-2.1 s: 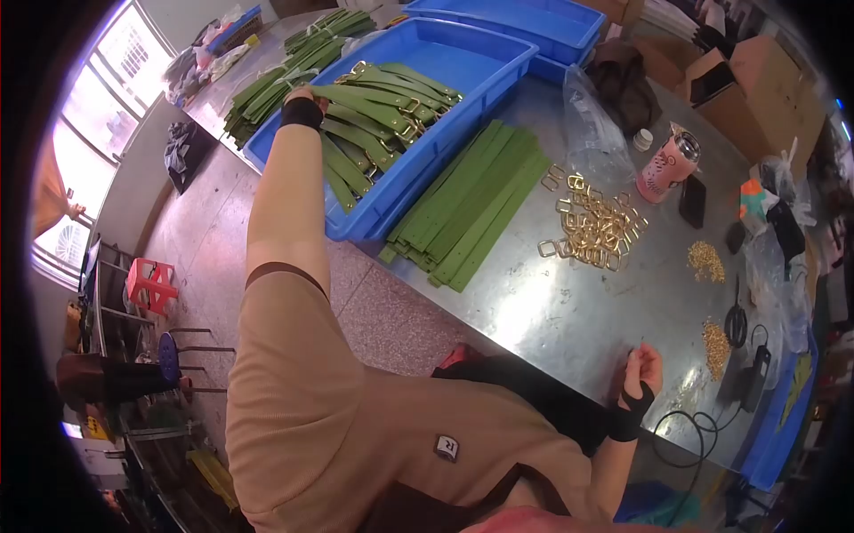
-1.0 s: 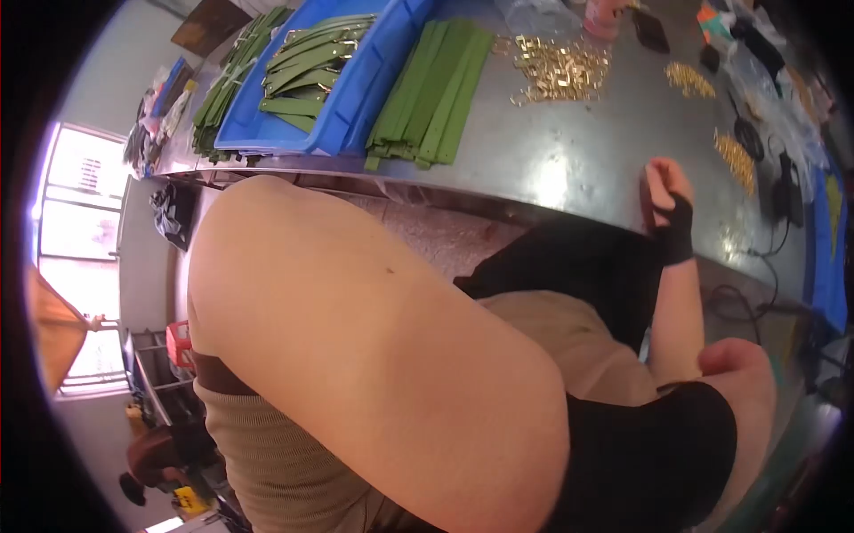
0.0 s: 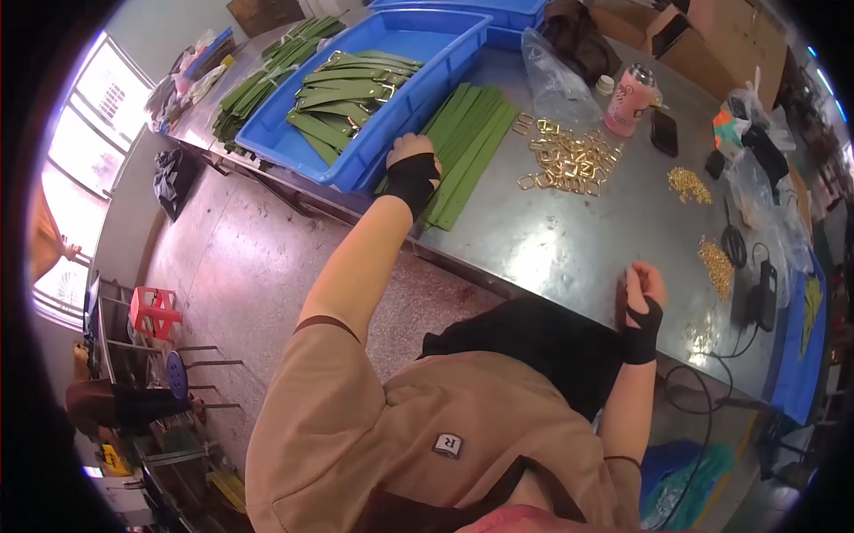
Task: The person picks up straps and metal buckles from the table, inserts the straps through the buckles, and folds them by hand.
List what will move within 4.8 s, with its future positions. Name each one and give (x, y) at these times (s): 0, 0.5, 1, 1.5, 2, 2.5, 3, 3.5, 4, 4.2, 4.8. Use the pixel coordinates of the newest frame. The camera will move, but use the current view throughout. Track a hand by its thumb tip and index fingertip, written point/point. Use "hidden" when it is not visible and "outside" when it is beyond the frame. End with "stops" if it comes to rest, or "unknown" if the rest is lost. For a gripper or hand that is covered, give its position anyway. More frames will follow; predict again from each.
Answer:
green leather strap: hidden hidden (617, 226) (616, 218) (616, 214) (612, 216) (630, 218) (630, 214) (629, 215) (631, 213) (642, 198)
gold rectangular buckle: hidden hidden hidden hidden hidden (606, 184) (614, 286) (608, 279) (611, 268) stops
left hand: (429, 155)/(421, 148) (425, 148)/(419, 138) (599, 240)/(595, 242) (601, 245)/(598, 243) (600, 244)/(599, 247) (597, 239)/(593, 240) (622, 246)/(615, 247) (622, 246)/(617, 249) (619, 240)/(614, 247) (622, 246)/(617, 251) (627, 240)/(617, 249)
right hand: (632, 272)/(630, 268) (628, 271)/(630, 265) (630, 233)/(624, 228) (613, 185)/(622, 186) (598, 177)/(599, 167) (612, 177)/(613, 177) (625, 291)/(621, 286) (622, 280)/(618, 280) (621, 282)/(626, 275) (615, 290)/(619, 276) (626, 256)/(627, 258)

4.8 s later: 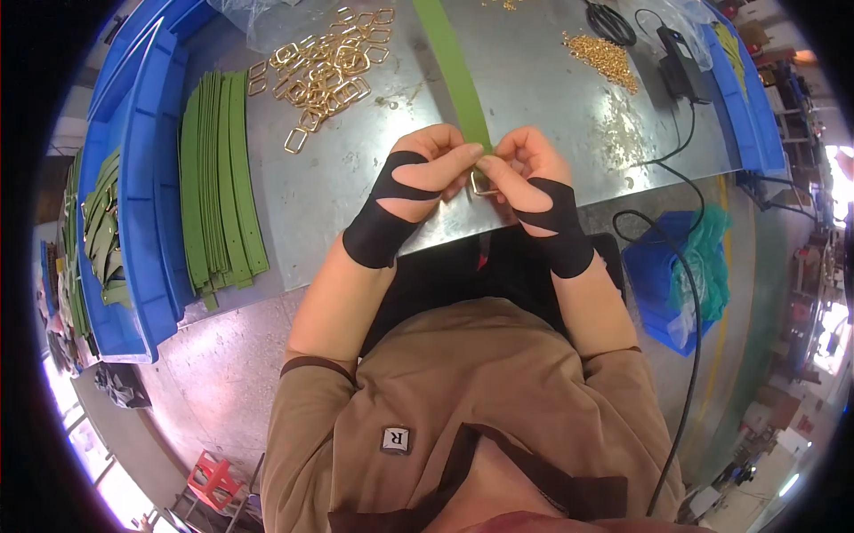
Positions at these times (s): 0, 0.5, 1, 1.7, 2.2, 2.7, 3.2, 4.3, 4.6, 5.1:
green leather strap: (455, 73) (446, 61) (443, 56) (440, 23) (432, 18) (427, 27) (432, 33) (333, 97) (318, 106) (312, 84)
gold rectangular buckle: (483, 184) (481, 172) (479, 167) (474, 135) (467, 138) (467, 135) (471, 145) hidden hidden (439, 121)
left hand: (473, 143)/(470, 163) (467, 136)/(471, 146) (466, 131)/(465, 140) (463, 110)/(465, 110) (457, 115)/(458, 116) (460, 108)/(456, 113) (466, 117)/(467, 123) (466, 112)/(466, 115) (459, 117)/(465, 125) (415, 108)/(420, 115)
right hand: (488, 160)/(492, 158) (484, 157)/(481, 157) (481, 155)/(477, 153) (579, 53)/(582, 56) (588, 49)/(590, 52) (577, 78)/(570, 72) (488, 138)/(483, 131) (496, 109)/(499, 95) (480, 141)/(477, 115) (452, 106)/(440, 105)

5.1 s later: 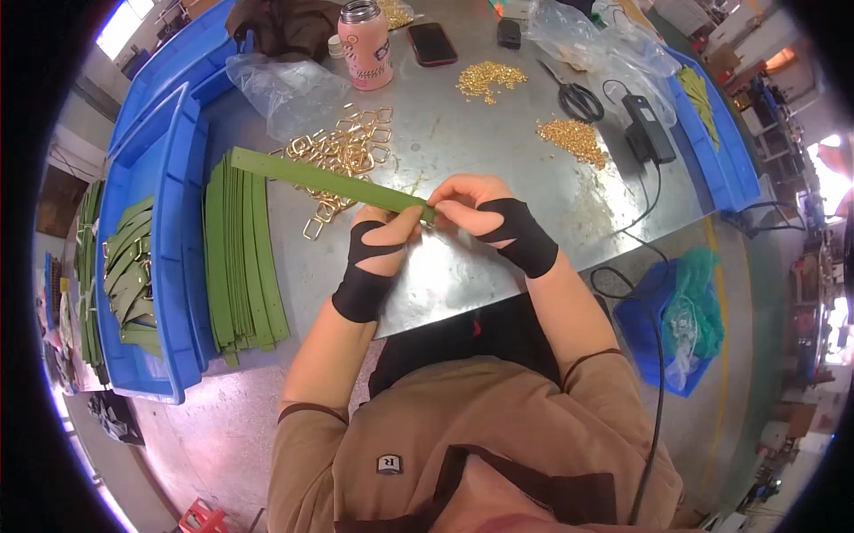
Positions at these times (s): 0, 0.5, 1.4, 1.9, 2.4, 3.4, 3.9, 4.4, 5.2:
green leather strap: (334, 183) (340, 196) (340, 197) (340, 198) (339, 193) (311, 207) (314, 210) (366, 260) (452, 241)
gold rectangular buckle: (435, 219) (435, 211) (429, 211) (430, 211) hidden hidden (483, 254) (470, 208) (450, 143)
left hand: (416, 208)/(420, 212) (415, 211)/(421, 209) (410, 206)/(418, 210) (412, 209)/(423, 215) (414, 210)/(428, 219) (426, 221)/(434, 220) (453, 250)/(458, 251) (350, 202)/(385, 198) (447, 270)/(459, 277)
right hand: (445, 206)/(436, 205) (501, 102)/(504, 96) (440, 214)/(430, 210) (441, 213)/(433, 208) (441, 216)/(440, 207) (453, 225)/(447, 215) (474, 260)/(473, 252) (433, 181)/(428, 172) (554, 154)/(550, 150)

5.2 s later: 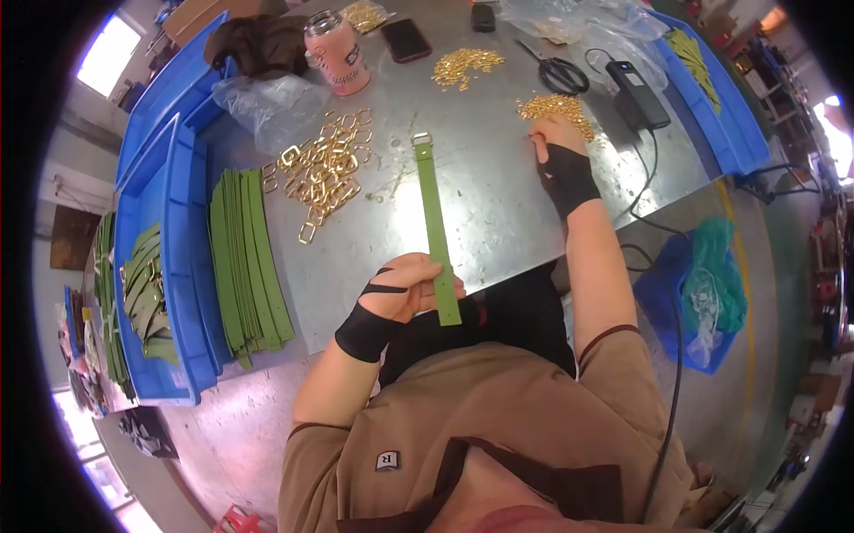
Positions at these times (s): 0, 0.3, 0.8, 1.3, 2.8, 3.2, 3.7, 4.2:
green leather strap: (435, 233) (444, 236) (428, 225) (417, 208) (430, 214) (432, 221) (423, 213) (429, 198)
gold rectangular buckle: (422, 139) (420, 143) (406, 138) (394, 131) (383, 154) (387, 155) (382, 146) (395, 150)
gold rectangular buckle: hidden hidden hidden hidden (466, 267) (459, 265) (447, 257) (449, 269)
left hand: (432, 262)/(446, 267) (453, 272)/(452, 282) (431, 253)/(429, 264) (427, 239)/(426, 250) (452, 242)/(455, 243) (445, 247)/(447, 247) (439, 248)/(443, 244) (438, 247)/(446, 255)
right hand: (538, 135)/(534, 131) (540, 142)/(539, 140) (543, 145)/(546, 140) (417, 159)/(414, 149) (477, 281)/(470, 280) (481, 286)/(477, 272) (468, 275)/(457, 266) (455, 253)/(457, 251)

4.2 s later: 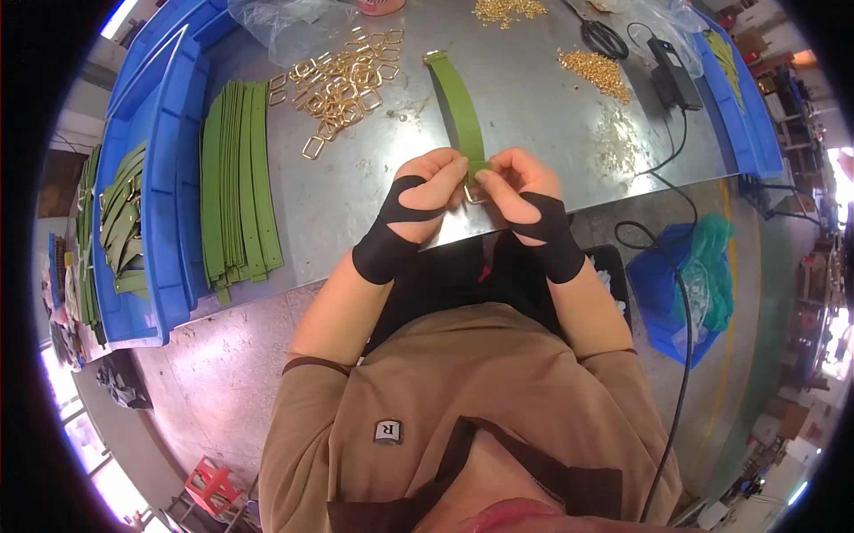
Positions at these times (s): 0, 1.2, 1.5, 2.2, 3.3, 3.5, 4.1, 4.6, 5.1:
green leather strap: (463, 113) (463, 104) (456, 98) (450, 99) (450, 92) (456, 93) (447, 48) (366, 116) (386, 129)
gold rectangular buckle: (434, 56) (445, 40) (433, 33) (418, 32) (394, 52) (400, 55) (318, 69) (231, 99) (302, 138)
gold rectangular buckle: (476, 195) (481, 185) (478, 177) (477, 171) (479, 171) (482, 172) (491, 157) (501, 143) (495, 146)
left hand: (468, 166)/(475, 178) (470, 150)/(469, 159) (467, 148)/(466, 156) (462, 145)/(462, 152) (475, 150)/(476, 157) (475, 152)/(480, 156) (490, 138)/(490, 152) (467, 143)/(474, 154) (449, 142)/(454, 159)
right hand: (484, 179)/(485, 178) (488, 165)/(484, 164) (492, 157)/(485, 156) (576, 91)/(576, 88) (487, 159)/(486, 152) (491, 153)/(489, 145) (505, 156)/(505, 143) (498, 147)/(494, 126) (473, 143)/(470, 153)

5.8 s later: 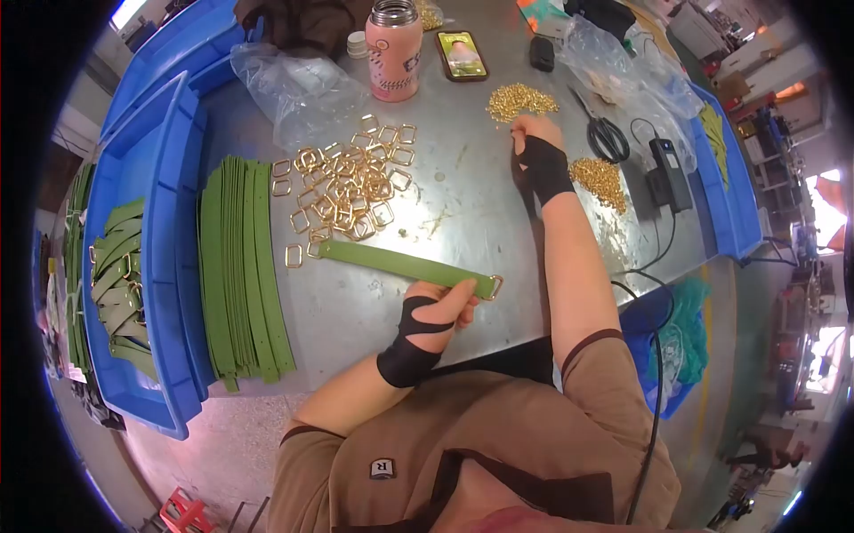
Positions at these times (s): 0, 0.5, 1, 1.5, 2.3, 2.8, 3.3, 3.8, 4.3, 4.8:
green leather strap: (407, 265) (408, 265) (408, 265) (409, 264) (408, 258) (410, 261) (417, 267) (413, 277) (418, 275) (412, 290)
gold rectangular buckle: (316, 248) (316, 247) (318, 249) (319, 256) (325, 249) (330, 251) (338, 250) (337, 254) (341, 242) (334, 256)
gold rectangular buckle: (495, 286) (496, 284) (496, 285) (494, 289) (490, 282) (489, 279) (493, 284) (498, 289) (507, 307) (484, 348)
left hand: (470, 281)/(472, 299) (471, 279)/(476, 296) (470, 277)/(478, 291) (472, 279)/(476, 298) (474, 287)/(481, 303) (477, 289)/(484, 297) (475, 293)/(484, 298) (470, 298)/(477, 297) (446, 287)/(455, 278) (435, 297)/(442, 294)
right hand: (516, 129)/(515, 126) (523, 126)/(521, 122) (506, 235)/(497, 235) (504, 292)/(499, 285) (496, 292)/(493, 285) (496, 291)/(496, 285) (498, 288)/(485, 277) (494, 298)/(490, 291) (495, 312)/(500, 313) (481, 334)/(476, 338)

